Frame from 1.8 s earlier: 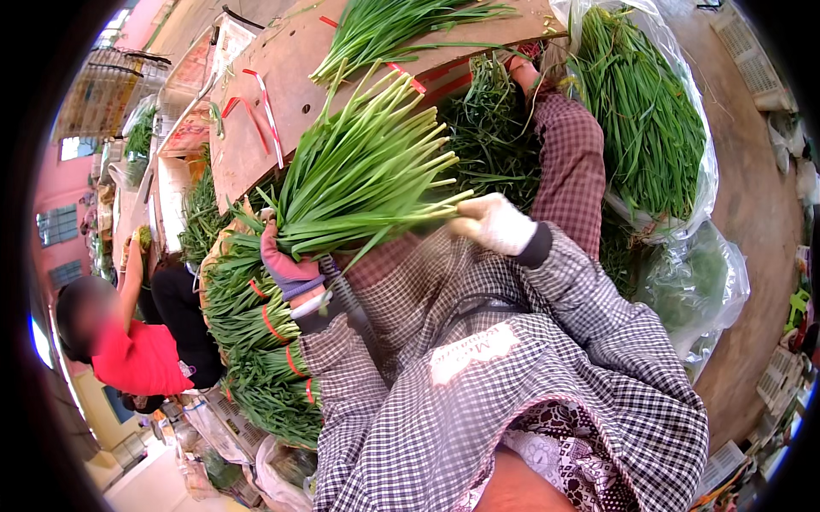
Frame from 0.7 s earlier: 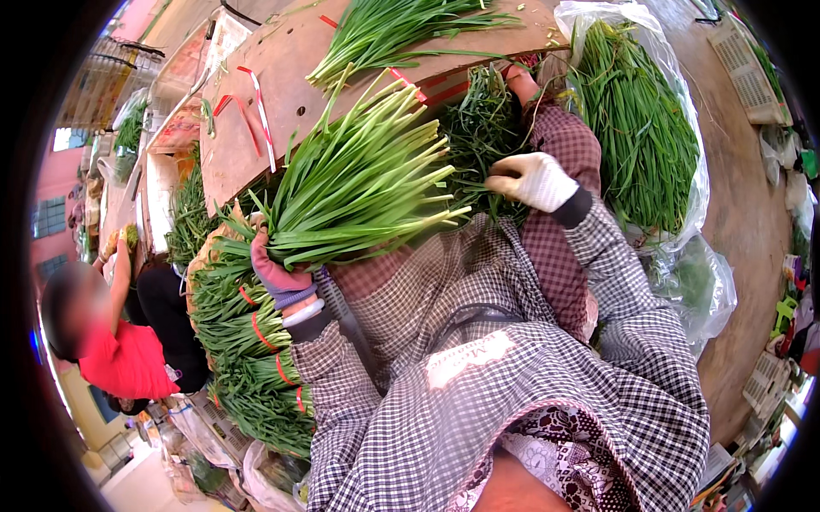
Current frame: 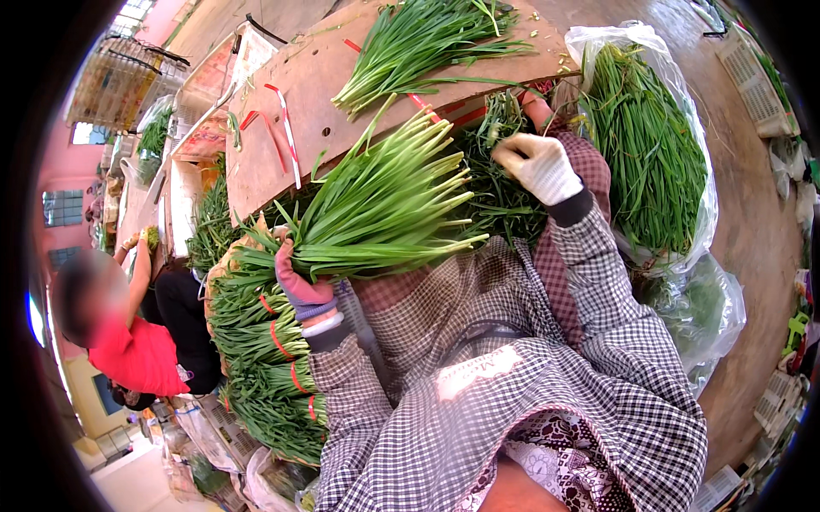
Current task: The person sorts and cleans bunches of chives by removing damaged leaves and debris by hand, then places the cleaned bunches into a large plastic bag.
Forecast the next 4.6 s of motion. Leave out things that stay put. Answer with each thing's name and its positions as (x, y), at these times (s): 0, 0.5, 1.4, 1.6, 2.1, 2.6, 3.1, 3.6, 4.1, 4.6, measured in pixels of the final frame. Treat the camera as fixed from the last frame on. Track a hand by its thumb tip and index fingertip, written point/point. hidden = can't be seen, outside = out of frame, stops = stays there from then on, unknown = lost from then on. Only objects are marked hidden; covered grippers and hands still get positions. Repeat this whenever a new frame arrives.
bunch of green chives: (365, 211) (366, 220) (368, 226) (366, 230) (367, 243) (355, 245) (361, 247) stops
right hand: (501, 155)/(501, 150) (428, 267)/(434, 267) (409, 169)/(406, 155) (419, 182)/(407, 172) (453, 196)/(444, 188) (478, 193)/(478, 185) (449, 169)/(437, 141) (445, 168)/(433, 163) (495, 192)/(495, 183) (411, 213)/(407, 176)

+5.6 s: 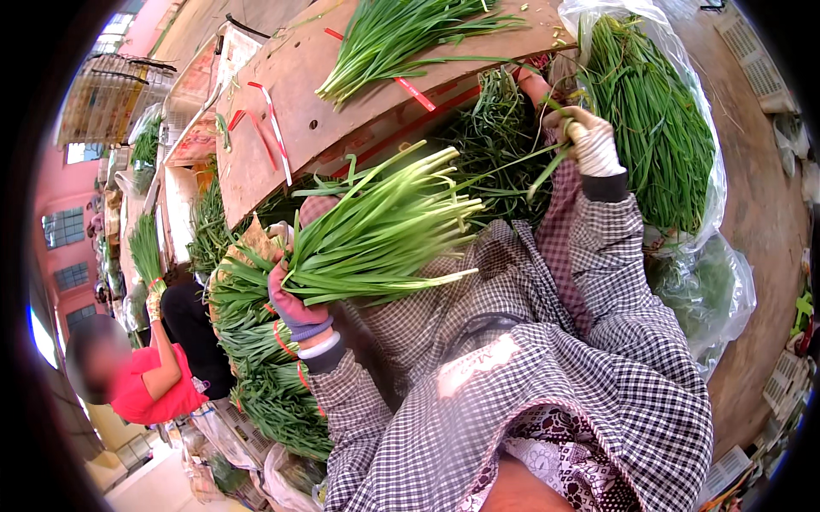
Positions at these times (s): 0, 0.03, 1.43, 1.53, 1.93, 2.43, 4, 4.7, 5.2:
bunch of green chives: (361, 237) (362, 237) (359, 241) (358, 240) (358, 240) (364, 240) (354, 259) (348, 267) (346, 292)
single chive stalk with leaves: (538, 154) (548, 149) (583, 130) (581, 127) (572, 113) (582, 28) hidden hidden hidden
left hand: (282, 266)/(287, 251) (281, 266)/(286, 252) (269, 280)/(275, 257) (268, 280)/(276, 257) (271, 279)/(277, 256) (274, 279)/(277, 257) (276, 279)/(282, 263) (266, 256)/(267, 245) (276, 304)/(272, 291)
right hand: (556, 124)/(542, 123) (567, 120)/(554, 119) (613, 144)/(620, 148) (612, 143)/(618, 147) (612, 124)/(607, 135) outside (428, 225)/(412, 214) (428, 240)/(400, 228) (447, 220)/(442, 220)

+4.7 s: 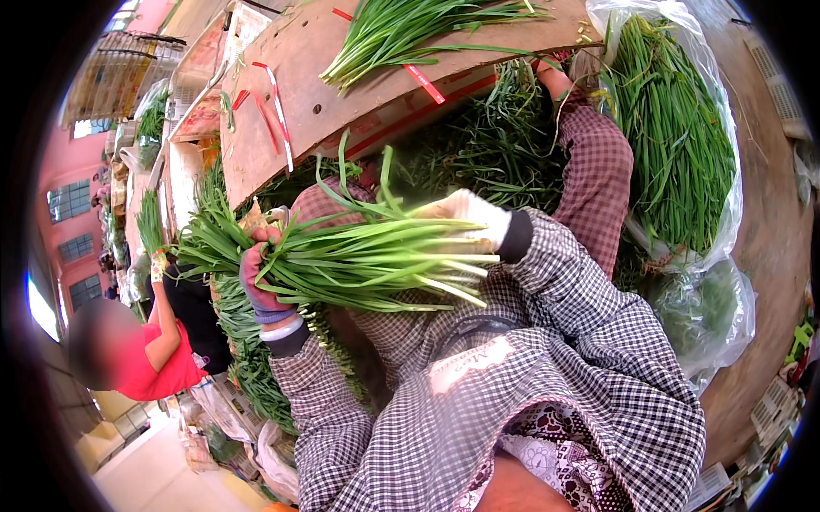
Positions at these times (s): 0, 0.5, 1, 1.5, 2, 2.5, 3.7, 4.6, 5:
bunch of green chives: (343, 260) (339, 288) (340, 312) (337, 334) (353, 325) (355, 323) (356, 326) (338, 300) (294, 296)
loose chive leaf: (343, 173) (351, 176) (314, 215) (318, 224) (438, 127) hidden hidden hidden hidden
left hand: (262, 247)/(263, 236) (269, 299)/(265, 285) (283, 332)/(281, 323) (311, 341)/(302, 332) (317, 343)/(319, 340) (309, 350)/(304, 342) (304, 353)/(300, 335) (274, 320)/(279, 299) (274, 275)/(262, 250)
right hand: (423, 241)/(397, 226) (448, 215)/(443, 215) (531, 126)/(540, 108) (350, 250)/(354, 240) (450, 144)/(444, 161) (480, 208)/(478, 191) (416, 248)/(409, 242) (437, 200)/(441, 173) (339, 333)/(304, 260)

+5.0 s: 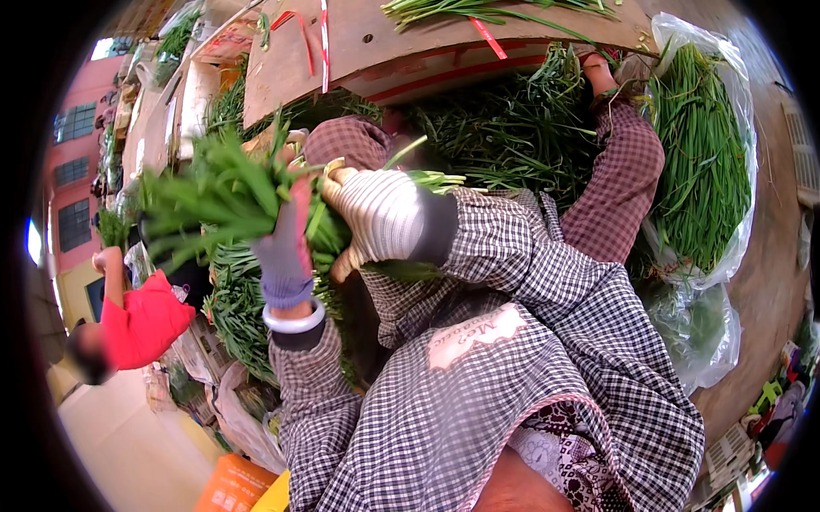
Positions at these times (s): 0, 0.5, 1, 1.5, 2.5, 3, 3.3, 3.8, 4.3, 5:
bunch of green chives: (307, 215) (573, 96) (606, 97) (623, 94) (477, 50) (494, 48) (485, 59) (466, 37) stops
loose chive leaf: hidden (439, 128) (467, 114) (470, 121) hidden hidden hidden hidden hidden hidden
left hand: (293, 184)/(284, 156) (301, 62)/(315, 10) (488, 154)/(482, 140) (459, 163)/(449, 167) (461, 98)/(495, 95) (475, 106)/(495, 107) (488, 113)/(516, 112) (461, 72)/(499, 68) (453, 83)/(498, 78) (482, 96)/(499, 91)
right hand: (346, 268)/(325, 180) (575, 67)/(573, 51) (620, 62)/(607, 39) (642, 61)/(625, 32) (532, 86)/(523, 84) (517, 95)/(517, 89) (505, 99)/(526, 116) (510, 174)/(509, 165) (518, 124)/(527, 132) (494, 131)/(503, 132)

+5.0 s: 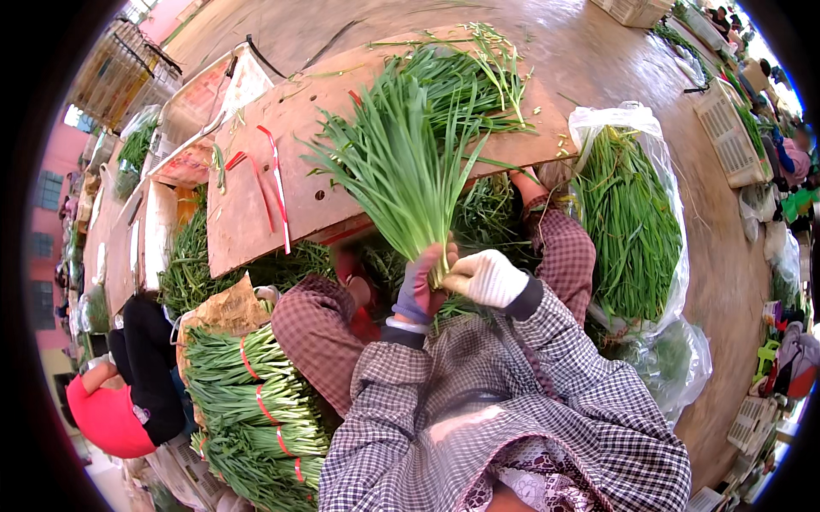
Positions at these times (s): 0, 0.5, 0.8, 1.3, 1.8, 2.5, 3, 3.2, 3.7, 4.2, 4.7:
bunch of green chives: (410, 186) (420, 189) (419, 193) (420, 195) (425, 197) (422, 188) (437, 193) (435, 195) (428, 204) stops
left hand: (433, 246)/(446, 236) (457, 260)/(461, 247) (456, 260)/(464, 259) (439, 256)/(461, 254) (434, 255)/(465, 248) (433, 259)/(457, 251) (450, 275)/(459, 284) (447, 280)/(456, 289) (446, 292)/(450, 285) (437, 285)/(445, 291) (430, 283)/(452, 273)
right hand: (449, 282)/(456, 279) (447, 242)/(454, 223) (464, 233)/(475, 228) (458, 232)/(457, 213) (472, 226)/(476, 205) (457, 233)/(462, 211) (503, 206)/(500, 196) (508, 183)/(508, 175) (487, 132)/(492, 132) (474, 246)/(483, 245) (454, 262)/(456, 264)

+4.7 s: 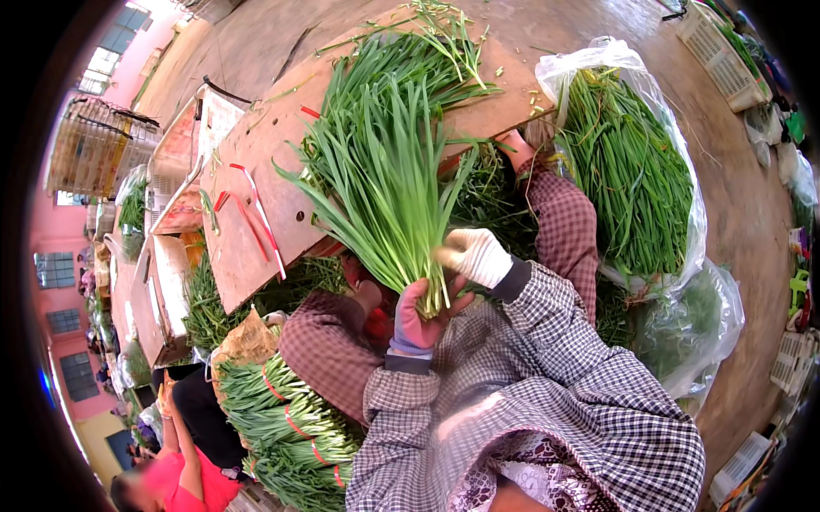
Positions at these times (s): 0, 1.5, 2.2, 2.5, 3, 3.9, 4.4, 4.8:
left hand: (420, 281)/(441, 266) (426, 277)/(446, 264) (435, 279)/(449, 262) (436, 280)/(450, 262) (436, 277)/(449, 264) (453, 277)/(459, 261) (443, 274)/(459, 261) (432, 263)/(449, 255)
right hand: (439, 254)/(444, 255) (445, 142)/(443, 137) (449, 256)/(463, 251) (459, 255)/(469, 254) (436, 233)/(454, 229) (440, 222)/(449, 211) (458, 225)/(462, 227) (438, 273)/(443, 266)

